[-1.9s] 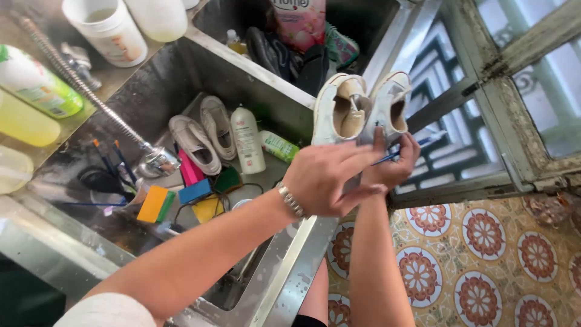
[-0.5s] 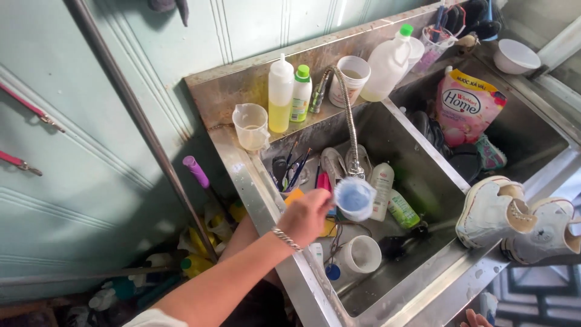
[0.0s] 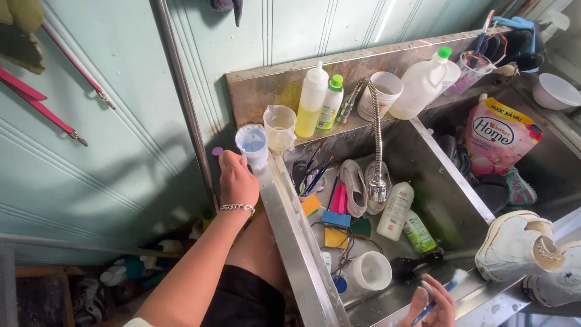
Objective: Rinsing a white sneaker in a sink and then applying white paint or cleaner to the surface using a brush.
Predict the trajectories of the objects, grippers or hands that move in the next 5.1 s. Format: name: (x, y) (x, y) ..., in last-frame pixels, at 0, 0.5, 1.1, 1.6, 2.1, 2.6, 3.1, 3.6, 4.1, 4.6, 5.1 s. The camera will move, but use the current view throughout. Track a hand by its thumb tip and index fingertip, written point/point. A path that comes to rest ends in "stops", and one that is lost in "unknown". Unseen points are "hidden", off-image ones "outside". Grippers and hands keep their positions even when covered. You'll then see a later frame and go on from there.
blue-handled paintbrush: (438, 297) (423, 280) (423, 271) (421, 263) (419, 248) (406, 256) (397, 253) (395, 242) (393, 232) stops
small measuring cup of pale blue paste: (252, 144) (250, 124) stops
left hand: (241, 162)/(240, 165) (251, 142)/(236, 139) (290, 187)/(273, 162) (354, 182)/(357, 164) (383, 121)/(371, 136) (362, 213)/(357, 209) (366, 198)/(364, 203) (371, 207)/(365, 211) (372, 200)/(368, 200) (320, 171)/(322, 172) (284, 156)/(285, 154)
right hand: (423, 289)/(426, 288) (407, 274)/(408, 270) (411, 267)/(413, 263) (405, 255)/(408, 250) (398, 244)/(398, 242) (385, 250)/(390, 248) (392, 248)/(393, 241) (361, 207)/(366, 202) (357, 219)/(359, 210) (296, 234)/(304, 203) (272, 198)/(275, 175)

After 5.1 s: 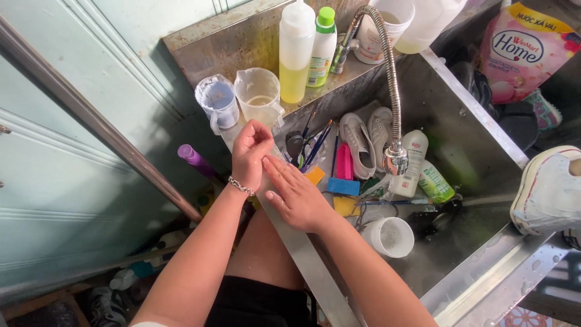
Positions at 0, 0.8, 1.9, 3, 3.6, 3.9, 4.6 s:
white low-top sneaker: (382, 134) (382, 134) (382, 134) (390, 134) (405, 122) (453, 112) (450, 143)
left hand: (270, 139)/(271, 136) (330, 201)/(310, 173) (422, 162)/(411, 179) (378, 162)/(369, 149) (380, 175)/(370, 150) (382, 184)/(377, 157) (379, 159)/(378, 163)
right hand: (266, 195)/(263, 163) (373, 176)/(377, 171) (403, 168)/(388, 162) (389, 170)/(390, 157) (403, 155)/(407, 148) (438, 170)/(443, 168) (448, 190)/(453, 185)

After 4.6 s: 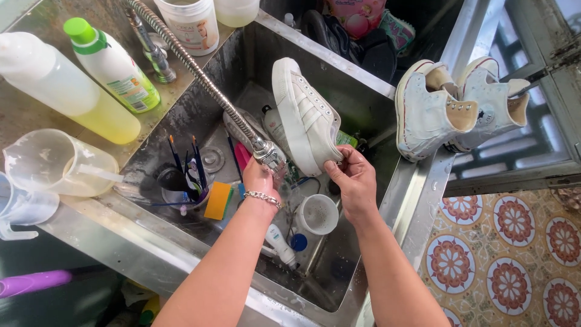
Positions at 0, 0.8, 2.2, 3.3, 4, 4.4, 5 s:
blue-handled paintbrush: hidden hidden hidden hidden (361, 122) (151, 130) (45, 175)
small measuring cup of pale blue paste: (20, 203) (20, 203) (20, 203) (20, 203) (20, 203) (20, 203) outside
white low-top sneaker: (306, 115) (284, 124) (223, 135) (257, 144) (257, 137) (268, 145) (273, 142)
left hand: (264, 151)/(266, 155) (269, 132)/(278, 139) (180, 137)/(202, 138) (228, 128)/(260, 134) (225, 124)/(251, 147) (233, 132)/(264, 153) (239, 129)/(266, 152)
right hand: (326, 161)/(330, 153) (301, 166)/(304, 161) (203, 79)/(202, 60) (303, 179)/(302, 174) (368, 112)/(371, 117) (168, 69)/(178, 100) (32, 202)/(46, 204)

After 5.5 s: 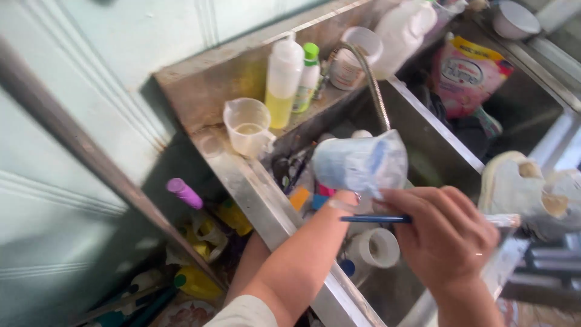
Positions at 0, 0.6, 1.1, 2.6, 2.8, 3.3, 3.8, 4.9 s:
blue-handled paintbrush: (419, 219) (426, 263) (457, 272) (484, 248) (474, 244) (480, 240) (469, 244) (476, 236)
small measuring cup of pale blue paste: (360, 164) (379, 242) (381, 250) stops
white low-top sneaker: (361, 137) (378, 177) (384, 178) (403, 206) (412, 217) stops
left hand: (342, 140)/(360, 159) (368, 151)/(378, 163) (374, 155)/(377, 163) (419, 194)/(395, 196) (436, 202)/(409, 206) (425, 198)/(406, 200) (433, 204)/(414, 211) (430, 197)/(412, 201)
right hand: (395, 195)/(386, 197) (394, 256)/(394, 259) (443, 254)/(439, 236) (504, 259)/(506, 268) (494, 248)/(500, 260) (496, 241)/(498, 254) (489, 241)/(497, 255) (494, 241)/(498, 251)

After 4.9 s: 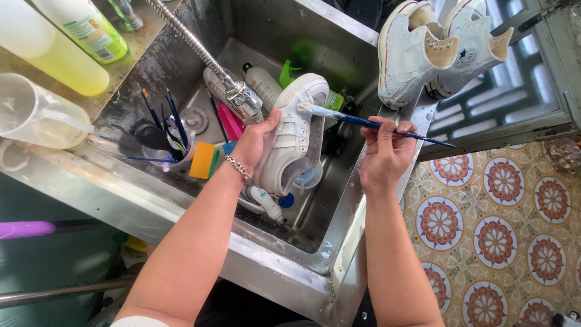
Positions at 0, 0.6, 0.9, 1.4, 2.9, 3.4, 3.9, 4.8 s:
blue-handled paintbrush: (374, 124) (373, 129) (378, 132) (370, 131) (365, 142) (309, 142) (382, 133) (346, 132)
white low-top sneaker: (292, 134) (288, 128) (287, 128) (285, 125) (271, 112) (277, 113) stops
left hand: (294, 108)/(294, 116) (286, 103)/(284, 117) (286, 104)/(284, 121) (282, 104)/(284, 119) (257, 124)/(257, 129) (254, 112)/(256, 115) (254, 116)/(255, 120) (258, 107)/(268, 108)
right hand: (391, 123)/(398, 130) (390, 125)/(397, 134) (390, 126)/(397, 137) (379, 121)/(390, 131) (361, 127)/(369, 133) (302, 152)/(306, 150) (392, 126)/(399, 129) (363, 126)/(372, 133)

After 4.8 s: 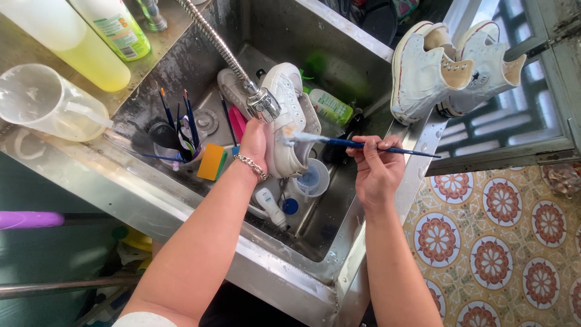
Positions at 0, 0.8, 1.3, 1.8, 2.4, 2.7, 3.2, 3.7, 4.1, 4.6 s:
blue-handled paintbrush: (358, 144) (365, 141) (365, 150) (358, 148) (361, 147) (363, 150) (378, 154) (84, 61) (63, 54) (376, 88)
white low-top sneaker: (290, 120) (286, 120) (282, 123) (286, 122) (272, 120) (271, 121) (264, 119) (279, 110) (285, 116) (278, 136)
left hand: (274, 114)/(281, 116) (275, 111)/(278, 113) (269, 132)/(275, 139) (272, 129)/(276, 124) (261, 102)/(264, 105) (252, 100)/(265, 108) (242, 102)/(268, 118) (233, 100)/(262, 119) (198, 106)/(230, 117) (235, 125)/(262, 135)
right hand: (375, 139)/(383, 147) (374, 138)/(382, 147) (372, 142)/(380, 152) (365, 140)/(374, 152) (366, 142)/(374, 152) (367, 144)/(375, 156) (386, 145)/(396, 161) (57, 71)/(75, 75) (42, 64)/(55, 62) (404, 90)/(407, 114)

